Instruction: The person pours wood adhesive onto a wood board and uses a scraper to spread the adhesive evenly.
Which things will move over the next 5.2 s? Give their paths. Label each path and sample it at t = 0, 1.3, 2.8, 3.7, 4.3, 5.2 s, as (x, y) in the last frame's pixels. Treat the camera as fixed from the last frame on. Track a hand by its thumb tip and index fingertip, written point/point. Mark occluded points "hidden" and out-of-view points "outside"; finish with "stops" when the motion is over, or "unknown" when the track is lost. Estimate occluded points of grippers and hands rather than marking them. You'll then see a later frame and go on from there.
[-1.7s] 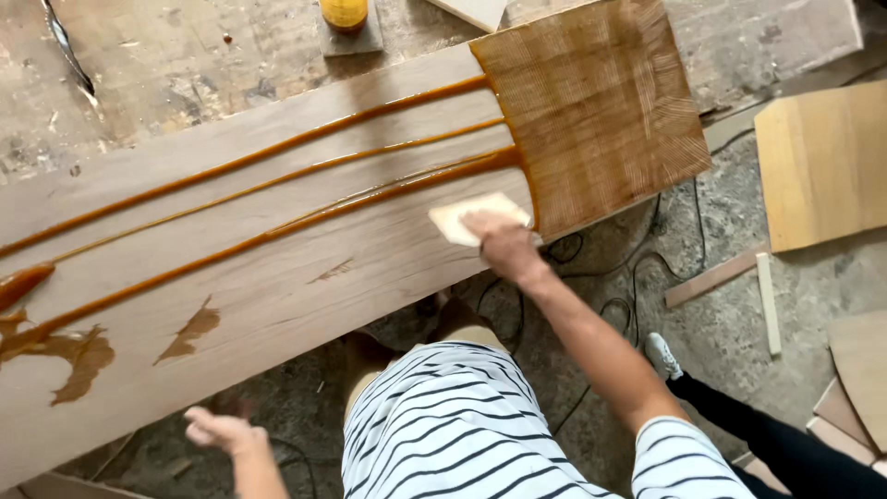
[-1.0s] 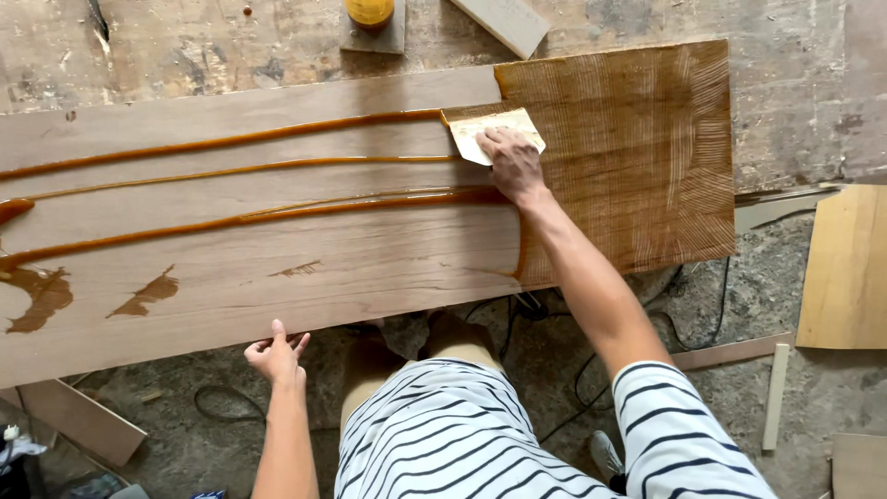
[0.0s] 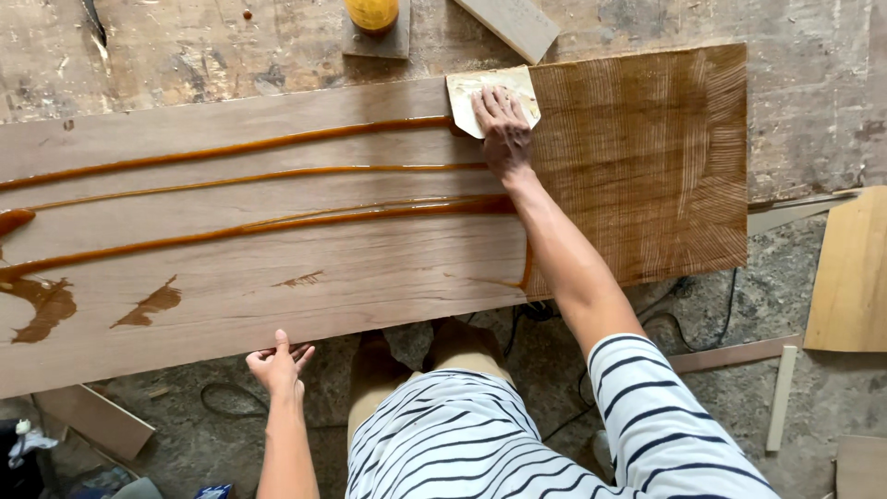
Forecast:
white plastic scraper: (492, 100) (530, 334) (437, 112) (468, 202) (461, 357) (142, 250)
left hand: (277, 333)/(269, 353) (286, 337)/(275, 354) (280, 337)/(269, 356) (283, 341)/(272, 358) (211, 357)/(212, 370) (208, 358)/(209, 368)
right hand: (493, 115)/(475, 94) (539, 357)/(513, 326) (442, 146)/(416, 110) (469, 229)/(450, 201) (485, 378)/(466, 356) (150, 262)/(105, 254)

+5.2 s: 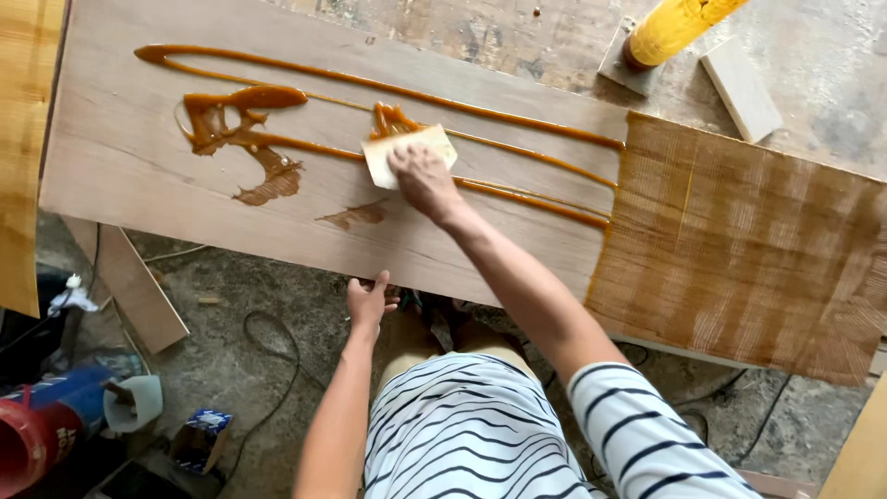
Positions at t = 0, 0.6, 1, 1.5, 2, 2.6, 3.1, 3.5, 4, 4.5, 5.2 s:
white plastic scraper: (409, 155) (567, 153) (712, 176) (688, 225) (698, 202) (661, 317) (701, 134) (683, 229) (622, 310) (598, 163) (620, 126)
right hand: (409, 168)/(380, 146) (571, 174)/(556, 152) (710, 200)/(697, 166) (698, 256)/(685, 227) (705, 230)/(682, 195) (696, 353)/(653, 324) (704, 144)/(690, 134) (692, 245)/(666, 220) (651, 345)/(613, 313) (585, 189)/(584, 156) (605, 154)/(604, 118)

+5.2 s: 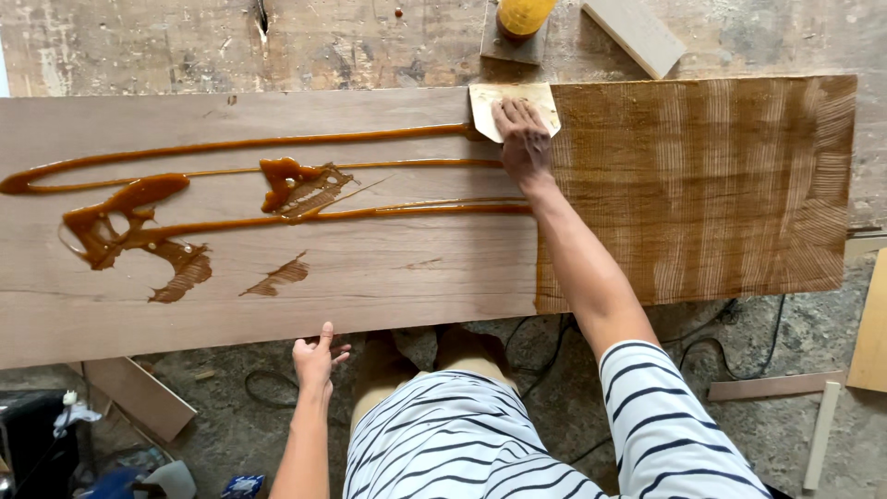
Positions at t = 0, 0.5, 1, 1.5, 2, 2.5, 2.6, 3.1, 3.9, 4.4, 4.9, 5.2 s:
white plastic scraper: (514, 109) (516, 143) (531, 301) (487, 297) (449, 120) (451, 114) (455, 116) (469, 189) (399, 269) (398, 121) (387, 116) (407, 122)
left hand: (329, 325)/(321, 335) (330, 323)/(322, 335) (332, 323)/(328, 333) (328, 326)/(328, 338) (327, 327)/(323, 340) (326, 326)/(330, 337) (327, 325)/(325, 336) (326, 330)/(326, 341) (212, 333)/(217, 346) stops
right hand: (510, 141)/(495, 106) (512, 172)/(498, 138) (535, 331)/(511, 298) (513, 322)/(483, 298) (449, 144)/(427, 114) (457, 129)/(433, 109) (452, 149)/(434, 110) (468, 220)/(450, 190) (422, 292)/(390, 266) (398, 148)/(377, 113) (392, 129)/(367, 106) (408, 154)/(389, 117)

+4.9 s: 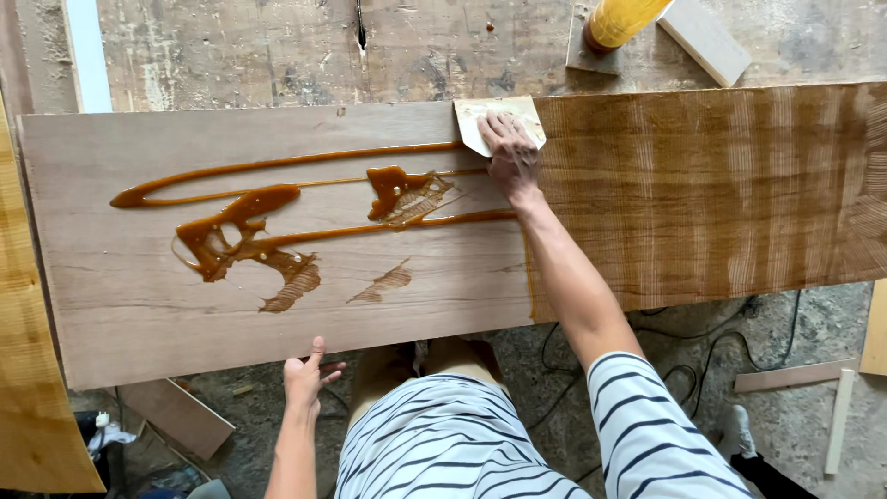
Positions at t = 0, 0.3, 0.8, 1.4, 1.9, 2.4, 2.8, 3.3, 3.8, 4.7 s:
white plastic scraper: (499, 125) (502, 131) (530, 293) (483, 243) (443, 129) (446, 127) (463, 206) (460, 378) (96, 339) (221, 359)
left hand: (321, 337)/(326, 348) (321, 340)/(321, 349) (324, 342)/(331, 356) (319, 346)/(332, 366) (317, 347)/(320, 365) (316, 346)/(318, 363) (311, 355)/(319, 370) (244, 368)/(261, 379) (229, 396)/(242, 395) (94, 386)/(109, 393)
right hand: (503, 138)/(479, 116) (500, 161)/(485, 126) (538, 320)/(516, 293) (501, 260)/(475, 240) (443, 155)/(424, 127) (447, 159)/(429, 123) (466, 230)/(446, 203) (491, 396)/(469, 366) (93, 353)/(95, 363) (230, 391)/(200, 365)

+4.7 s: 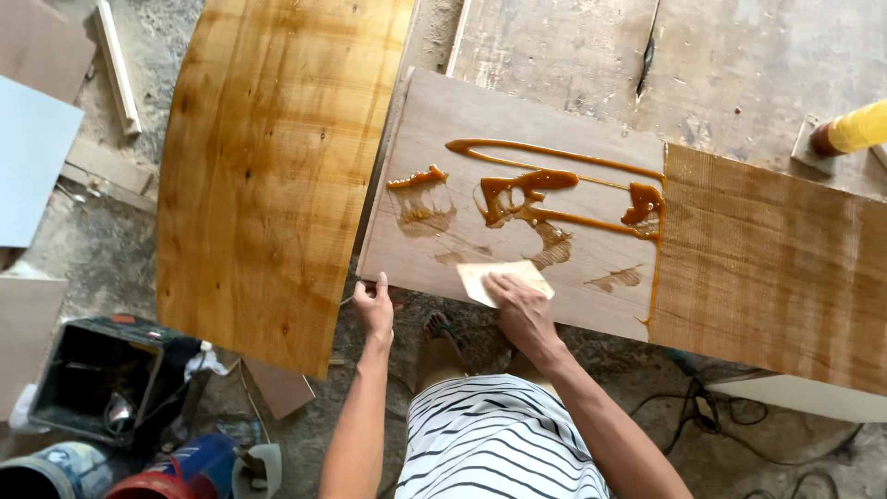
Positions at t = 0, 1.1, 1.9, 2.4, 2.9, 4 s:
white plastic scraper: (503, 283) (526, 289) (526, 289) (525, 286) (548, 285) (662, 215)
glossy yellow veneer sheet: (274, 166) (282, 161) (279, 148) stops
left hand: (382, 274)/(383, 286) (268, 369)/(243, 353) (260, 347)/(236, 331) (265, 345)/(266, 345) (292, 346)/(291, 335) (435, 285)/(414, 296)
right hand: (499, 313)/(482, 283) (530, 312)/(507, 280) (528, 313)/(507, 279) (531, 311)/(507, 278) (548, 307)/(532, 284) (665, 233)/(645, 210)

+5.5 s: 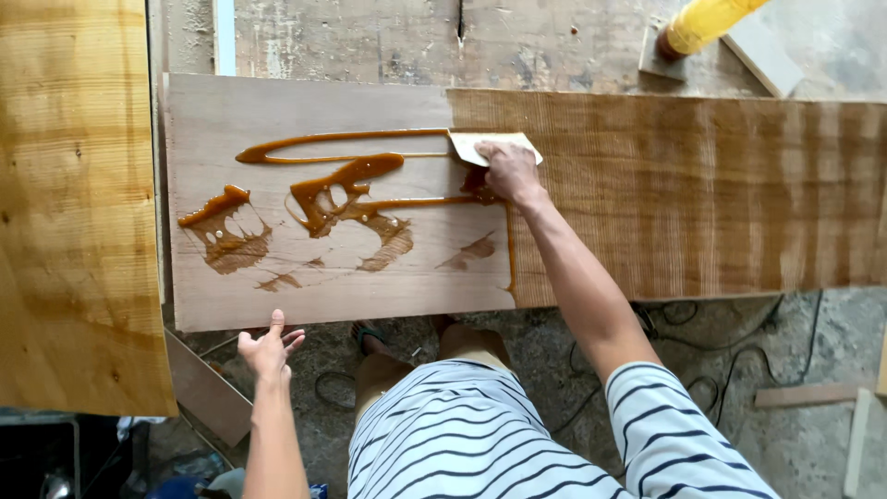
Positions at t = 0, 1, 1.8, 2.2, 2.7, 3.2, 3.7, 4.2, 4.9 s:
white plastic scraper: (495, 148) (484, 280) (446, 111) (445, 111) (454, 179) (452, 334) (266, 224) (225, 180) (305, 283)
left hand: (278, 311)/(262, 323) (287, 310)/(272, 323) (283, 315)/(270, 331) (282, 315)/(268, 330) (285, 314)/(272, 329) (285, 317)/(272, 327) (287, 313)/(276, 323) (192, 330)/(185, 347) (202, 320)/(211, 332)
right hand: (495, 172)/(477, 148) (504, 298)/(490, 281) (445, 140)/(428, 107) (445, 142)/(427, 107) (459, 201)/(439, 182) (462, 363)/(439, 327) (291, 241)/(290, 246) (228, 205)/(212, 183) (309, 311)/(283, 282)

